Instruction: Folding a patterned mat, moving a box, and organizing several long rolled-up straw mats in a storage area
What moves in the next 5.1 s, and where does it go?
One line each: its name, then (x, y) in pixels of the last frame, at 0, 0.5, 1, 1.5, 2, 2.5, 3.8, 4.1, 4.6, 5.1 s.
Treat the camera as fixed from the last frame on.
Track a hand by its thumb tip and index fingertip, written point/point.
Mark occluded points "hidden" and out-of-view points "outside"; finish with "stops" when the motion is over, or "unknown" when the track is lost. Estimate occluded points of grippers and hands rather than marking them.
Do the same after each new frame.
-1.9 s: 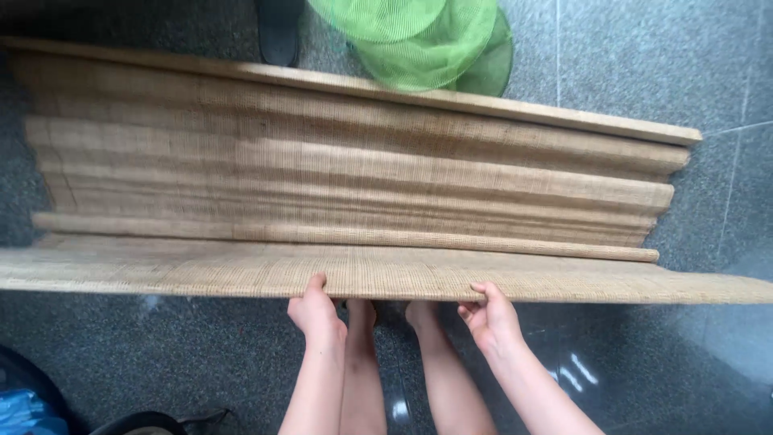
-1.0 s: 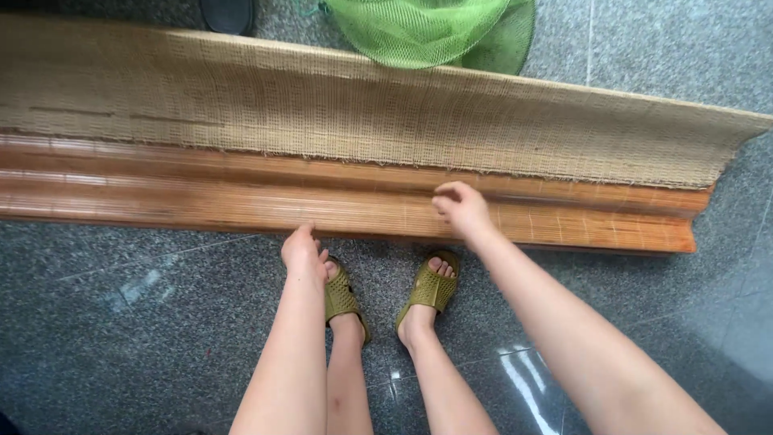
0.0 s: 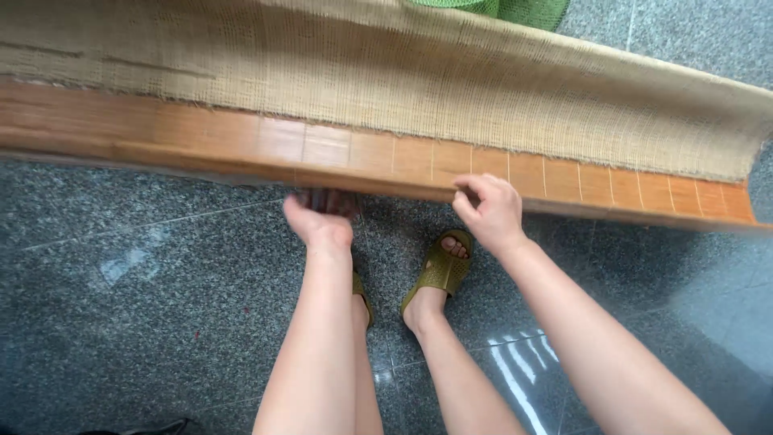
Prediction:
brown bamboo mat with woven straw layer: (386, 127) (374, 191) (387, 134) (377, 137) (370, 138) (372, 158) (373, 92) (368, 83) (374, 119) (374, 105)
left hand: (297, 181)/(311, 182) (252, 249)/(239, 261) (271, 153)/(250, 186) (322, 196)/(309, 214) (321, 195)/(293, 206) (309, 206)/(273, 234) (298, 88)/(281, 98) (294, 127)/(266, 145) (330, 127)/(313, 152) (334, 98)/(313, 132)
right hand: (458, 193)/(453, 186) (452, 276)/(443, 269) (465, 176)/(454, 163) (422, 232)/(411, 194) (427, 230)/(407, 206) (430, 246)/(419, 238) (449, 118)/(437, 99) (467, 53)/(464, 11) (431, 126)/(433, 107) (416, 142)/(398, 89)

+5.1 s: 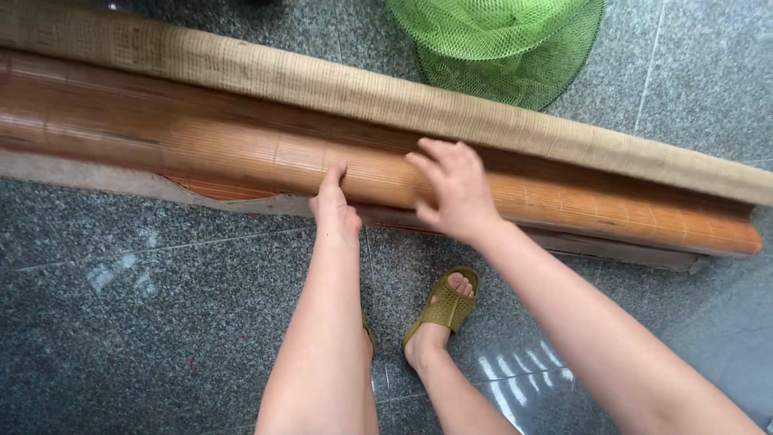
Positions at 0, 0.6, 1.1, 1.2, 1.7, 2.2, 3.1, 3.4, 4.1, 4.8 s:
brown bamboo mat with woven straw layer: (386, 163) (372, 255) (362, 287) (360, 286) (281, 352) hidden hidden hidden hidden hidden
left hand: (348, 154)/(323, 179) (280, 299)/(306, 299) (320, 302)/(317, 296) (324, 298)/(315, 295) (331, 392)/(296, 374) unknown
right hand: (426, 202)/(413, 154) (423, 313)/(405, 278) (414, 332)/(403, 296) (408, 334)/(396, 269) (378, 429)/(343, 333) outside unknown

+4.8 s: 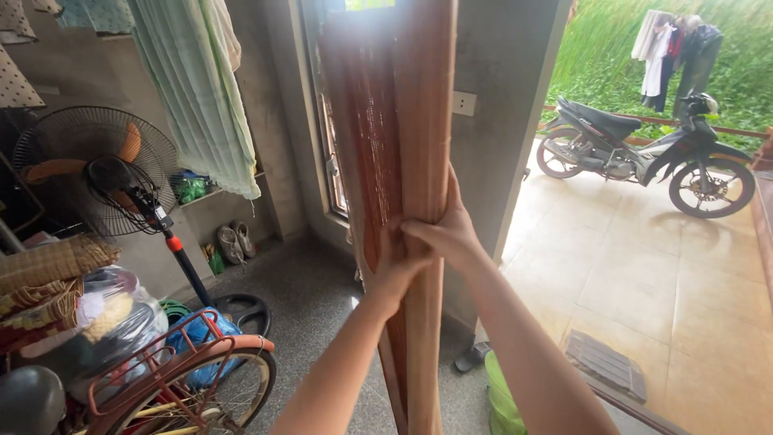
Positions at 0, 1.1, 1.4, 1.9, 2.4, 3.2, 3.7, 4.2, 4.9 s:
brown bamboo mat with woven straw layer: (405, 211) (420, 243) (459, 241) (463, 243) (453, 238) (415, 228) (379, 239) (294, 259) outside
left hand: (440, 251)/(407, 226) (401, 299)/(401, 258) (401, 245)/(395, 213) (415, 225)/(386, 216) (395, 238)/(422, 234) (415, 265)/(394, 235) (393, 252)/(345, 230) (324, 328)/(310, 315) outside
right hand: (403, 229)/(442, 165) (429, 257)/(508, 203) (464, 268)/(503, 213) (465, 299)/(463, 238) (442, 247)/(483, 204) (456, 212)/(500, 192) (398, 257)/(409, 225) (303, 309)/(329, 264) outside/(311, 430)

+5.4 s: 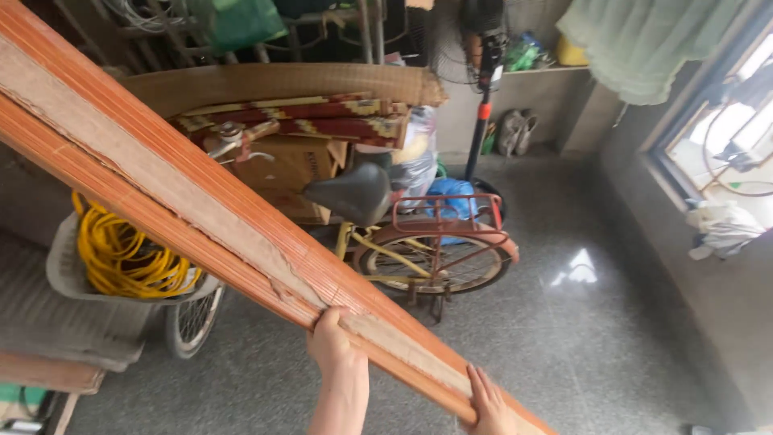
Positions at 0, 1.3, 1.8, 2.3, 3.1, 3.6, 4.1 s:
brown bamboo mat with woven straw layer: (278, 266) (239, 75) (249, 66) (246, 86) (263, 62) (266, 56) (281, 56)
left hand: (344, 311)/(326, 312) (194, 54)/(171, 80) (201, 63)/(198, 67) (182, 93)/(183, 99) (208, 63)/(204, 64) (272, 75)/(260, 65) (284, 76)/(277, 76)
right hand: (462, 423)/(470, 369) (373, 114)/(355, 97) (334, 92)/(323, 78) (307, 104)/(293, 90) (287, 75)/(282, 63) (295, 78)/(301, 59) (306, 92)/(306, 71)

